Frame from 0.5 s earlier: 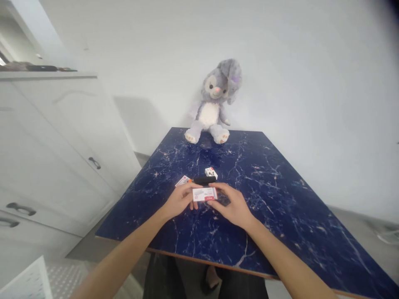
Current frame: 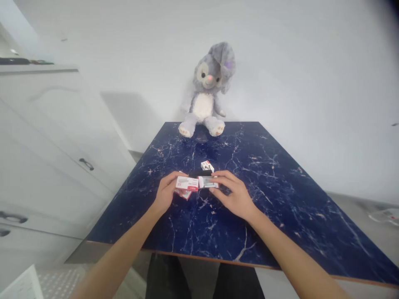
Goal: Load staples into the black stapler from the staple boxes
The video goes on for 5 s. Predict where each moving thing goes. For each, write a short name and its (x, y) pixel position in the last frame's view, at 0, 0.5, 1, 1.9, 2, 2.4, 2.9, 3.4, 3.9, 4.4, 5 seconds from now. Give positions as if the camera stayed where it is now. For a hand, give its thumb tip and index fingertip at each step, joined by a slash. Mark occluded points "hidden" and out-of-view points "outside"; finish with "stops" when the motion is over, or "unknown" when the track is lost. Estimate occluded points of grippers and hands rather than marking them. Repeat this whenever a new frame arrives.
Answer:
red and white staple box: (188, 184) (193, 182) (188, 180) (195, 184) (195, 186) (195, 187) (198, 189) (196, 189) (195, 184) (203, 193) (207, 203)
silver strip of staples: hidden hidden hidden hidden hidden hidden hidden hidden (218, 176) (220, 173) (225, 168)
left hand: (181, 178)/(186, 177) (186, 178)/(190, 175) (185, 176)/(188, 174) (190, 183)/(193, 179) (191, 184)/(194, 180) (194, 188)/(196, 182) (197, 192)/(198, 184) (195, 187)/(196, 184) (192, 183)/(194, 178) (203, 197)/(207, 187) (202, 184)/(200, 183)
right hand: (214, 188)/(210, 182) (216, 185)/(215, 185) (215, 186)/(216, 187) (216, 187)/(213, 186) (214, 189)/(211, 188) (211, 189)/(210, 187) (214, 187)/(210, 189) (214, 192)/(208, 190) (222, 176)/(219, 177) (222, 175)/(219, 172) (224, 170)/(223, 167)

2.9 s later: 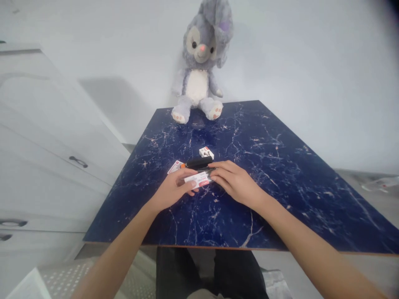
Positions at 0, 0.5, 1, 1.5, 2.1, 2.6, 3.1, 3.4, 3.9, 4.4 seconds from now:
black stapler with orange button: (198, 164) (198, 164) (198, 164) (198, 164) (204, 163) (199, 163) (198, 164) (202, 164) (217, 163) (219, 164)
red and white staple box: (182, 184) (182, 184) (182, 184) (182, 184) (182, 184) (182, 184) (182, 184) (182, 184) (182, 184) (193, 182)
red and white staple box: (197, 179) (195, 180) (193, 174) (203, 183) (209, 194) stops
red and white staple box: (175, 167) (175, 167) (175, 167) (175, 167) hidden hidden hidden hidden (177, 169) (213, 181)
silver strip of staples: hidden hidden (219, 163) (221, 160) (225, 154) (221, 162) hidden hidden hidden hidden
left hand: (197, 183)/(197, 174) (194, 178)/(195, 174) (190, 174)/(192, 168) (204, 187)/(207, 176) (201, 174)/(200, 173) (194, 168)/(195, 162) (192, 174)/(193, 163) (197, 175)/(199, 160) (183, 163)/(184, 158) (191, 188)/(198, 167)
right hand: (215, 177)/(211, 178) (215, 181)/(209, 179) (223, 163)/(220, 165) (223, 162)/(219, 159) (224, 156)/(223, 153) (221, 165)/(219, 162) (226, 171)/(221, 154) (216, 178)/(213, 149) (225, 158)/(222, 149) (227, 164)/(218, 161)

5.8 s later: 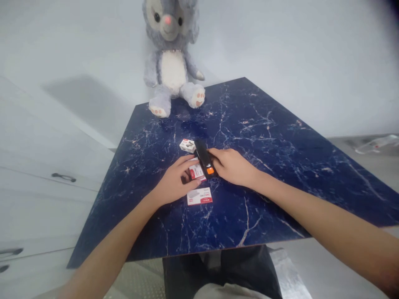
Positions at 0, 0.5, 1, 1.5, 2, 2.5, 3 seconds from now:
red and white staple box: (199, 196) (199, 196) (196, 193) (193, 176) (197, 170) stops
left hand: (198, 183)/(202, 163) (197, 183)/(196, 163) (198, 196)/(204, 191) (193, 187)/(199, 172) (201, 186)/(198, 157) (199, 184)/(194, 152) (200, 183)/(197, 153)

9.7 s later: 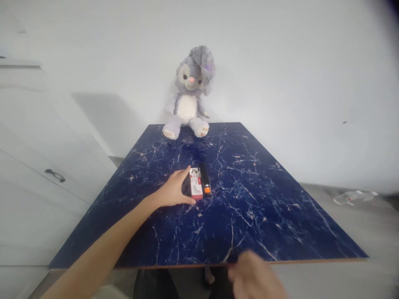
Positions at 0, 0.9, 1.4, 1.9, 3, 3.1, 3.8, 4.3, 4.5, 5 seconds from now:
black stapler with orange button: (205, 180) (262, 155) (250, 155) (250, 155) (253, 150) (255, 150) (223, 152) (148, 149) (144, 152) (148, 154)
red and white staple box: (196, 189) (249, 161) (245, 162) (187, 168) (249, 159) (247, 158) (220, 157) (147, 156) (141, 157) (141, 156)
small white box with black print: (195, 174) (245, 153) (241, 155) (241, 155) (243, 153) (243, 153) (217, 153) (149, 151) stops
left hand: (195, 204)/(189, 166) (241, 167)/(240, 155) (197, 182)/(200, 181) (187, 169)/(192, 169) (191, 172)/(200, 175) (190, 171)/(200, 174) (175, 171)/(186, 168) (138, 162)/(140, 159) (139, 163)/(138, 159) (143, 165)/(142, 157)

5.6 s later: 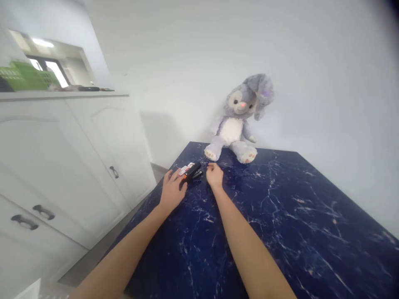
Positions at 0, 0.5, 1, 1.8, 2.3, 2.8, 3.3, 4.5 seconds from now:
red and white staple box: (183, 171) (181, 169) (181, 170) (181, 171) (180, 171) (177, 170) (174, 169) (187, 169)
left hand: (183, 182)/(185, 175) (182, 183)/(185, 179) (179, 175)/(176, 168) (179, 173)/(179, 173) (176, 172)/(176, 169) (173, 171)/(174, 169) (171, 169)/(171, 167) (181, 171)/(181, 168)
right hand: (210, 169)/(207, 164) (209, 174)/(205, 165) (207, 172)/(203, 165) (208, 171)/(205, 167) (205, 174)/(204, 168) (204, 172)/(202, 165) (202, 170)/(201, 167) (210, 167)/(211, 165)

